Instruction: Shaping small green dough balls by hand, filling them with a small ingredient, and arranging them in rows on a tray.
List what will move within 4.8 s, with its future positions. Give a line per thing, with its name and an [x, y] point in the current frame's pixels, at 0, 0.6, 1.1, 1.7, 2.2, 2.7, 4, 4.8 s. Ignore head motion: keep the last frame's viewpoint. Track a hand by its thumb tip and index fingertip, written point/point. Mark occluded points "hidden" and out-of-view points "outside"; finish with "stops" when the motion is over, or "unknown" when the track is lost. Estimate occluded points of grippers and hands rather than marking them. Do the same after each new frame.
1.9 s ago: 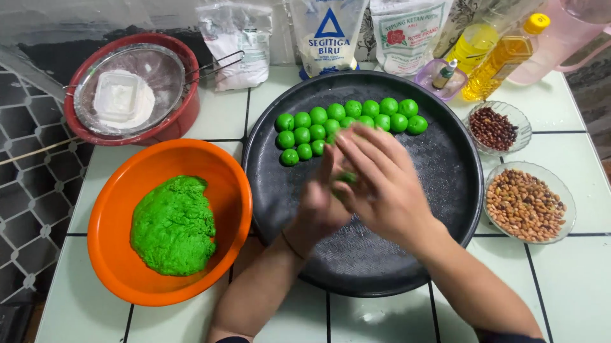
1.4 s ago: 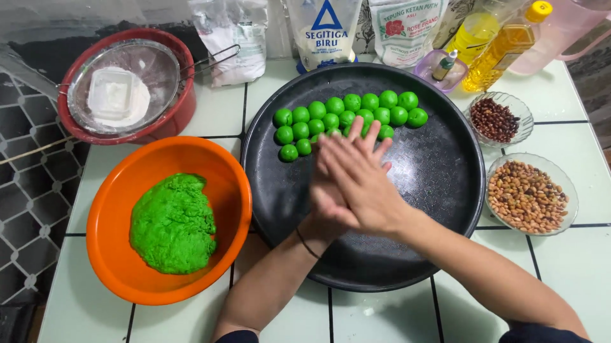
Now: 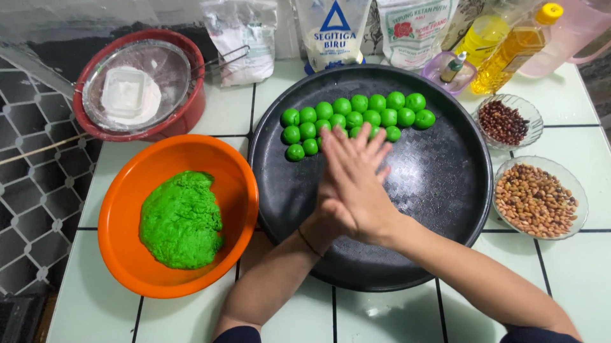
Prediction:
left hand: [332, 151]/[361, 122] [299, 133]/[354, 105] [289, 130]/[350, 101] [299, 128]/[360, 111] [314, 127]/[357, 108] [321, 140]/[364, 122] [318, 145]/[374, 127] [308, 125]/[373, 110]
right hand: [321, 207]/[321, 140] [326, 212]/[317, 166] [315, 214]/[306, 172] [323, 192]/[315, 156] [321, 173]/[311, 139] [328, 157]/[320, 125] [317, 162]/[304, 131] [302, 195]/[289, 161]

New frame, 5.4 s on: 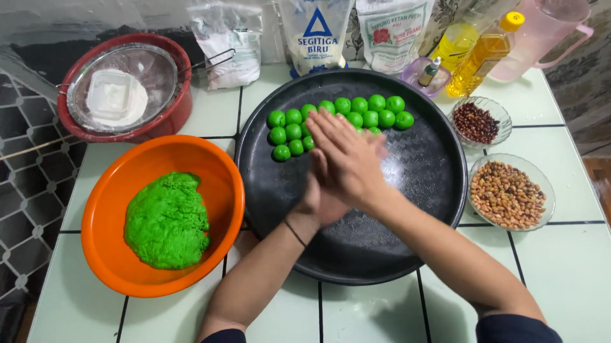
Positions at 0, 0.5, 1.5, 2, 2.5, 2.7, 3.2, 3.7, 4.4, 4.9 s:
left hand: [308, 153]/[348, 132] [323, 166]/[364, 130] [304, 168]/[333, 155] [301, 129]/[359, 116] [282, 128]/[339, 114] [320, 152]/[364, 123] [285, 132]/[338, 113] [312, 146]/[358, 128] [314, 152]/[329, 124] [311, 167]/[353, 126]
right hand: [313, 150]/[307, 119] [297, 188]/[287, 156] [314, 159]/[306, 124] [296, 198]/[286, 165] [311, 178]/[303, 145] [297, 186]/[289, 153] [311, 178]/[304, 147] [305, 171]/[298, 136] [312, 161]/[308, 127] [297, 199]/[286, 159]

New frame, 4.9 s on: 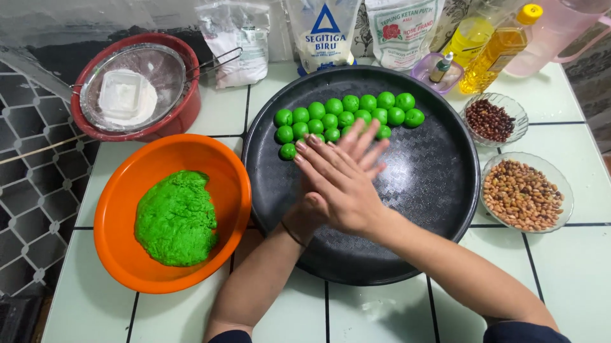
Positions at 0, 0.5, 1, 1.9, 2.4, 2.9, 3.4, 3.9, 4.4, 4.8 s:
left hand: [318, 164]/[362, 121] [317, 145]/[355, 117] [287, 135]/[343, 109] [290, 133]/[340, 116] [296, 131]/[344, 117] [294, 132]/[343, 117] [295, 133]/[344, 116] [294, 133]/[342, 118] [286, 135]/[331, 115] [289, 133]/[332, 115]
right hand: [303, 196]/[293, 156] [318, 166]/[316, 126] [378, 150]/[373, 122] [344, 196]/[327, 172] [340, 203]/[328, 174] [338, 201]/[326, 171] [339, 201]/[328, 171] [343, 202]/[330, 169] [338, 207]/[325, 178] [336, 201]/[326, 175]

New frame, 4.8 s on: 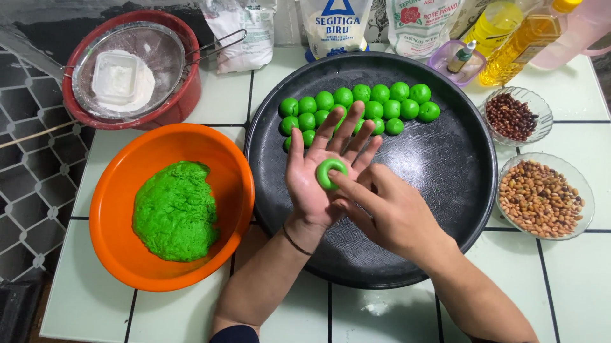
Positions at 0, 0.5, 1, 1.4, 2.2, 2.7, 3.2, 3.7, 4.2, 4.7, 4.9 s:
small green dough ball: [331, 174] [329, 175] [336, 175] [337, 175] [404, 175] [395, 175] [366, 176] [345, 182] stops
left hand: [293, 129]/[341, 110] [292, 131]/[338, 112] [311, 127]/[354, 116] [310, 130]/[352, 120] [394, 125]/[436, 127] [388, 128]/[427, 133] [345, 129]/[386, 126] [317, 137]/[357, 127] stops
right hand: [343, 204]/[332, 177] [339, 208]/[329, 179] [366, 194]/[354, 172] [411, 181]/[404, 143] [506, 187]/[508, 173] [522, 183]/[518, 171] [433, 183]/[429, 173] [355, 194]/[337, 166] [352, 186]/[345, 156] [365, 200]/[351, 180] [365, 191]/[356, 173]

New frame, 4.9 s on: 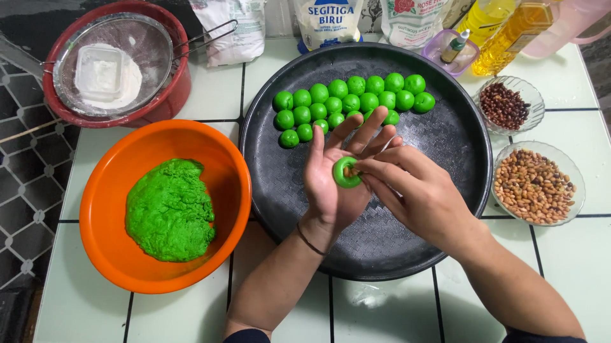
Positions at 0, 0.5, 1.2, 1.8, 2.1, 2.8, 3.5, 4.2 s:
left hand: [314, 127]/[357, 118] [315, 128]/[356, 118] [311, 129]/[353, 119] [313, 129]/[357, 121] [320, 131]/[365, 124] [324, 131]/[367, 127] [319, 133]/[358, 125] [310, 133]/[351, 125]
right hand: [366, 183]/[358, 164] [373, 184]/[365, 166] [364, 199]/[347, 175] [372, 192]/[359, 169] [366, 196]/[358, 166] [360, 192]/[356, 171] [363, 179]/[359, 172] [370, 178]/[367, 171]

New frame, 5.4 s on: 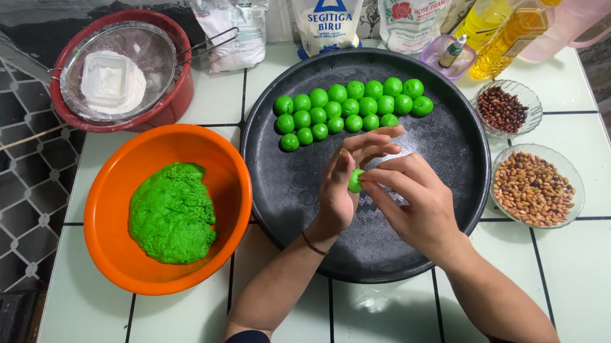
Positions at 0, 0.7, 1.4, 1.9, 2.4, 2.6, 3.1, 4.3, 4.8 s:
small green dough ball: [355, 180] [357, 184] [349, 179] [346, 177] stops
left hand: [344, 155]/[388, 138] [351, 156]/[395, 143] [327, 143]/[374, 132] [314, 135]/[359, 128] [307, 134]/[347, 128] [304, 132]/[343, 127] [298, 133]/[339, 127] [317, 144]/[364, 103] [302, 133]/[343, 93]
right hand: [368, 179]/[364, 173] [369, 176]/[364, 172] [366, 177]/[361, 172] [363, 178]/[359, 171] [364, 180]/[357, 174] [371, 181]/[365, 177] [375, 185]/[362, 179] [359, 202]/[353, 174] [346, 201]/[344, 160]

